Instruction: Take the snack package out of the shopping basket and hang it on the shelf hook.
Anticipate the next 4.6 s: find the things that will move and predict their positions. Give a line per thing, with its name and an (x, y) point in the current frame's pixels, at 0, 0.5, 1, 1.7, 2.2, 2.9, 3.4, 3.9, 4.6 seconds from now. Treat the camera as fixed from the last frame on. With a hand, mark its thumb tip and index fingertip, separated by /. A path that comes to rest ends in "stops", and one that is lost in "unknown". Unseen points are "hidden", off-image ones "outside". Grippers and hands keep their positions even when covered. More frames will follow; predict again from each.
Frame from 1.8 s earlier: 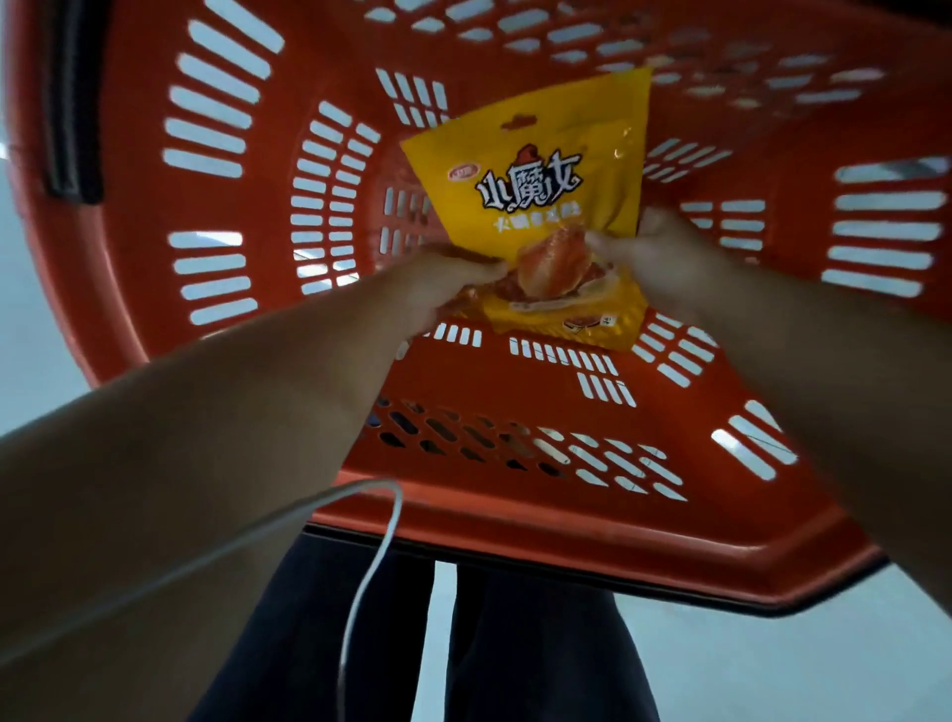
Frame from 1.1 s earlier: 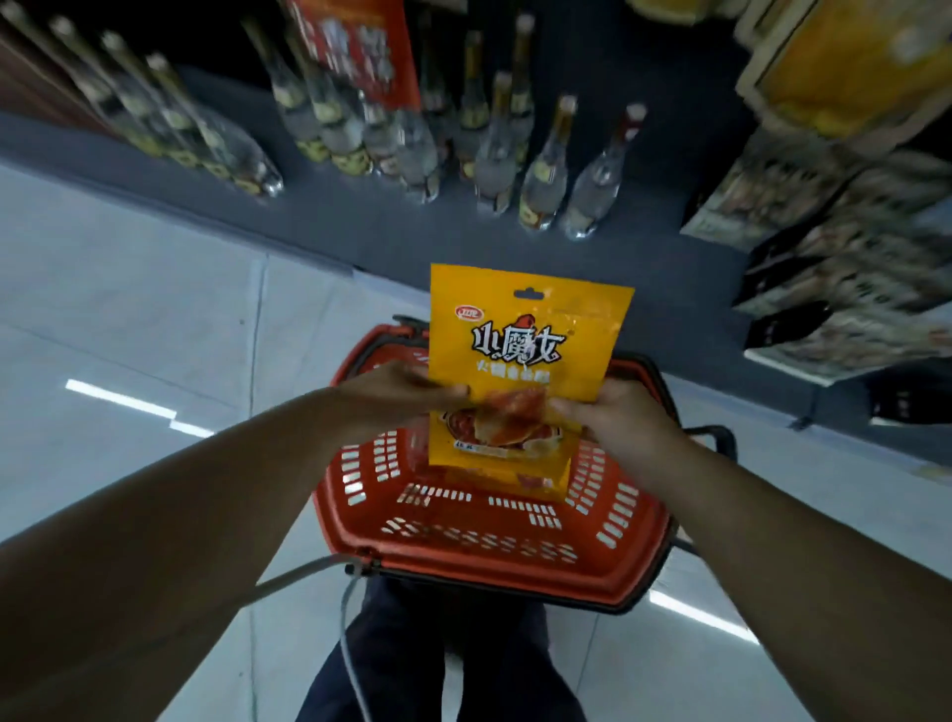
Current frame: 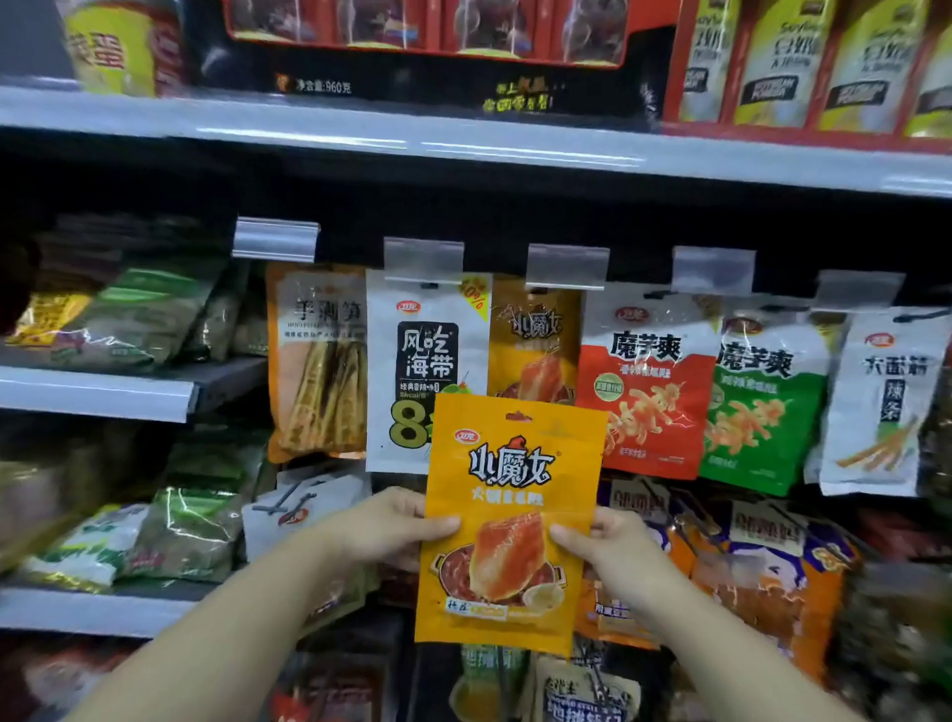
yellow snack pouch: (509, 521) (537, 452) (563, 378) (551, 382) (544, 366) stops
left hand: (473, 525)/(469, 541) (490, 440)/(495, 459) (510, 351)/(519, 365) (506, 351)/(512, 372) (493, 366)/(495, 385) (486, 504)/(474, 510) outside outside outside
right hand: (552, 528)/(543, 532) (574, 455)/(567, 458) (593, 361)/(583, 369) (585, 366)/(571, 376) (575, 364)/(568, 381) (563, 531)/(568, 523) outside outside outside

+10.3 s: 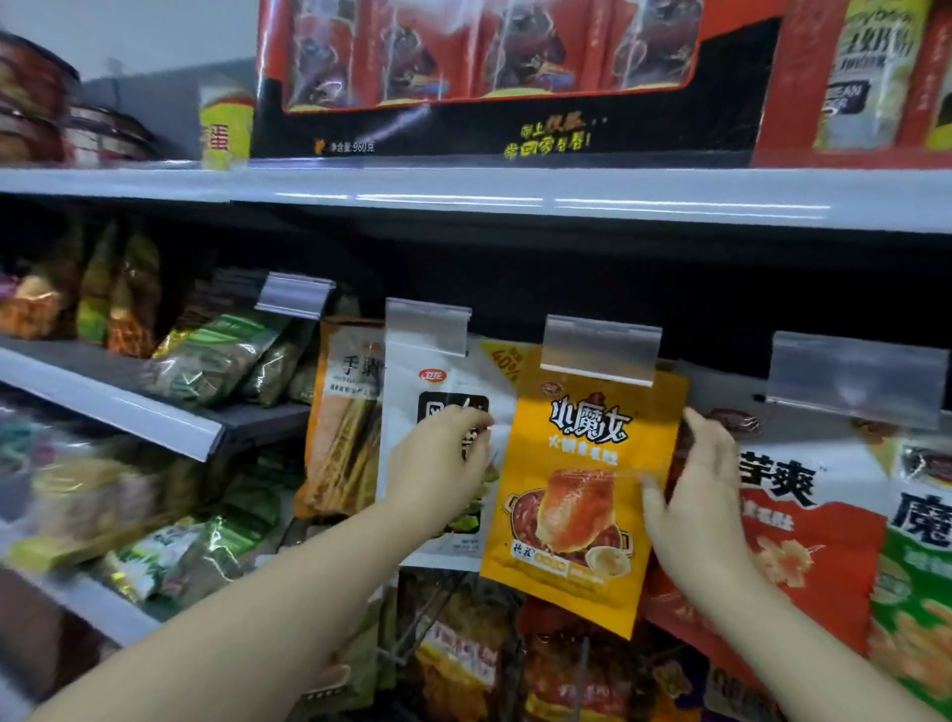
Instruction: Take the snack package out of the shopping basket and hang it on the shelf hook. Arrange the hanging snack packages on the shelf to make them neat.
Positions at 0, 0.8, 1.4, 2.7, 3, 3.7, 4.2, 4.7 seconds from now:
yellow snack pouch: (582, 488) (557, 487) (557, 487) (567, 465) (568, 474) (572, 484) (573, 471) (581, 478)
white seaweed snack pouch: (436, 447) (438, 454) (452, 452) (459, 446) (456, 446) (451, 439) stops
left hand: (487, 432)/(494, 419) (459, 397)/(456, 352) (471, 408)/(458, 378) (445, 484)/(410, 398) (443, 469)/(422, 388) (588, 432)/(571, 376) (560, 447)/(520, 371) (510, 496)/(518, 501)
right hand: (643, 477)/(681, 416) (470, 393)/(469, 345) (491, 399)/(488, 368) (511, 502)/(530, 431) (563, 510)/(590, 453) (602, 414)/(624, 379) (619, 457)/(666, 389) (639, 548)/(637, 550)

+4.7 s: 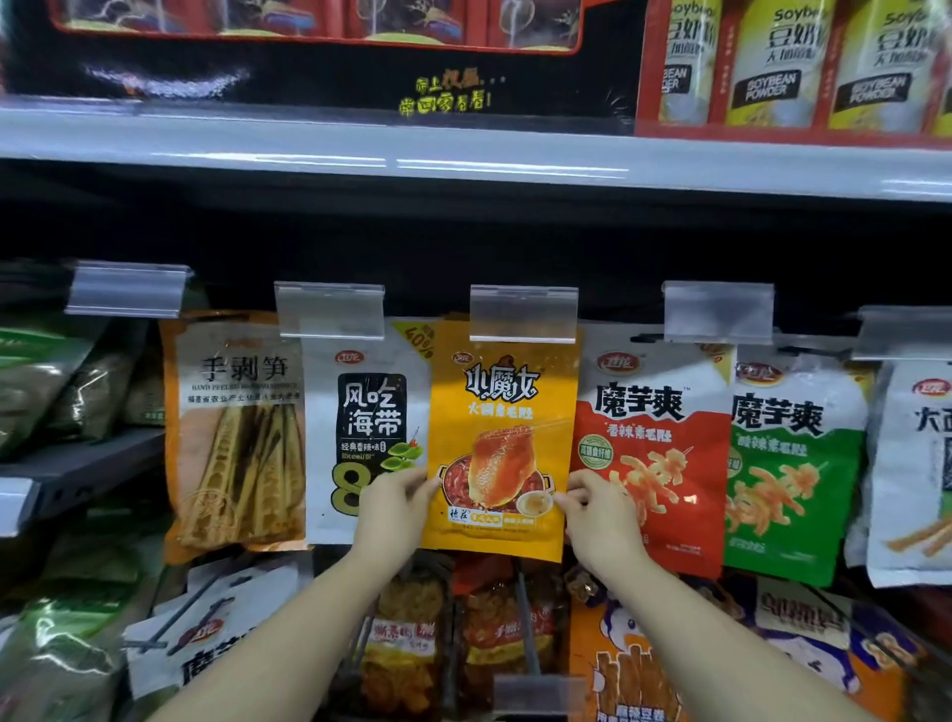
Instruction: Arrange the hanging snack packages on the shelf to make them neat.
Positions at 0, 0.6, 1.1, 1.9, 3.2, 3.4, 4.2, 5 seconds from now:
green and white konjac snack pouch: (793, 462) (793, 462) (793, 462) (793, 462) (793, 462) (793, 462) (793, 462) (766, 455)
left hand: (438, 473)/(445, 476) (496, 546)/(485, 531) (570, 547)/(579, 504) (589, 481)/(565, 458) (532, 521)/(509, 419) (553, 538)/(531, 435) (582, 545)/(576, 500) (803, 471)/(782, 387)
right hand: (561, 487)/(560, 490) (688, 565)/(698, 546) (696, 490)/(710, 443) (710, 482)/(707, 486) (667, 482)/(706, 426) (657, 485)/(701, 428) (733, 520)/(742, 484) (838, 438)/(849, 366)

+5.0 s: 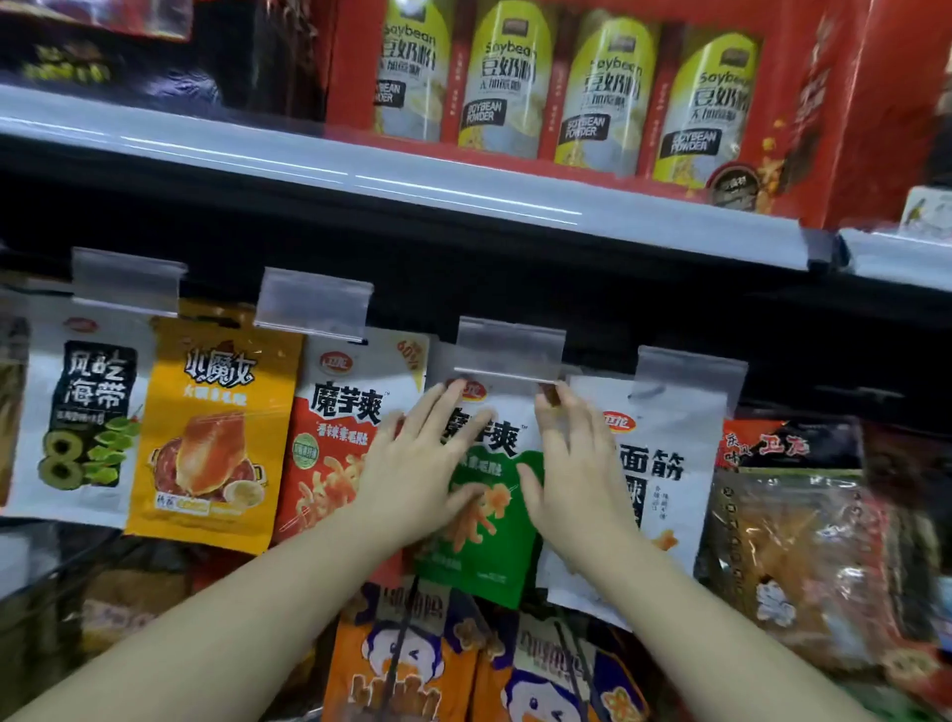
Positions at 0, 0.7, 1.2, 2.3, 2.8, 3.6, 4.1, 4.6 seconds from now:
green and white konjac snack pouch: (486, 476) (488, 480) (488, 483) (469, 468) stops
white spicy strip pouch: (647, 491) (647, 491) (616, 502) (590, 493) (595, 490) (603, 474) stops
clear spicy strip packet with red top: (785, 536) (785, 536) (785, 536) (785, 536) (785, 536) (752, 536) (739, 523) (721, 522)
left hand: (489, 492)/(487, 405) (495, 461)/(496, 389) (546, 435)/(542, 374) (591, 422)/(578, 394) (588, 438)/(595, 389) (736, 539)/(701, 459) (774, 579)/(699, 479) (739, 572)/(676, 473)
right hand: (517, 460)/(539, 389) (506, 442)/(508, 401) (610, 494)/(618, 465) (607, 450)/(622, 410) (622, 499)/(629, 436) (817, 547)/(837, 493) (813, 583)/(870, 491) (777, 586)/(855, 502)

